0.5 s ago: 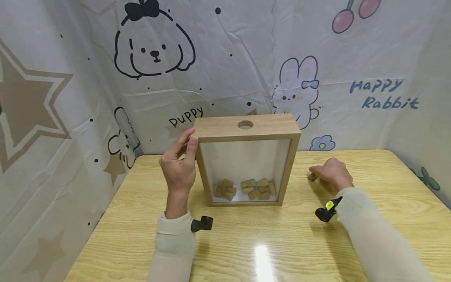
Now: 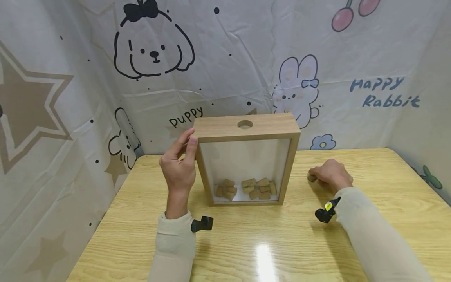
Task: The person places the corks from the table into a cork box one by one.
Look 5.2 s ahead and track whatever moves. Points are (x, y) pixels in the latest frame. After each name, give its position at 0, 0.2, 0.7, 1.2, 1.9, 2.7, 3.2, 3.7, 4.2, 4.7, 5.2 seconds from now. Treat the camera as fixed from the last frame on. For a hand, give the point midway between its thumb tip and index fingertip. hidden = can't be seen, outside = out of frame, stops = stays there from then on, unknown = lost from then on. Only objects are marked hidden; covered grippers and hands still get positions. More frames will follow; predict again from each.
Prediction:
small tan cork: (311, 178) (313, 178) (318, 168) (316, 154) (317, 130) (287, 108) (262, 110) (245, 114) (247, 164) hidden hidden
right hand: (313, 177) (313, 177) (315, 169) (311, 154) (312, 127) (283, 109) (260, 112) (244, 115) (246, 116) (273, 118) (302, 125)

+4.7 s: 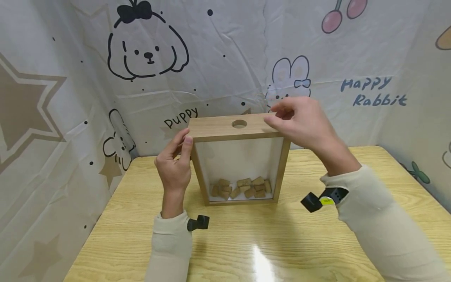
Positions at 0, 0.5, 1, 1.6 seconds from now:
left hand: (190, 134) (190, 136) (188, 152) (185, 168)
right hand: (266, 118) (294, 124) (318, 138) (328, 160)

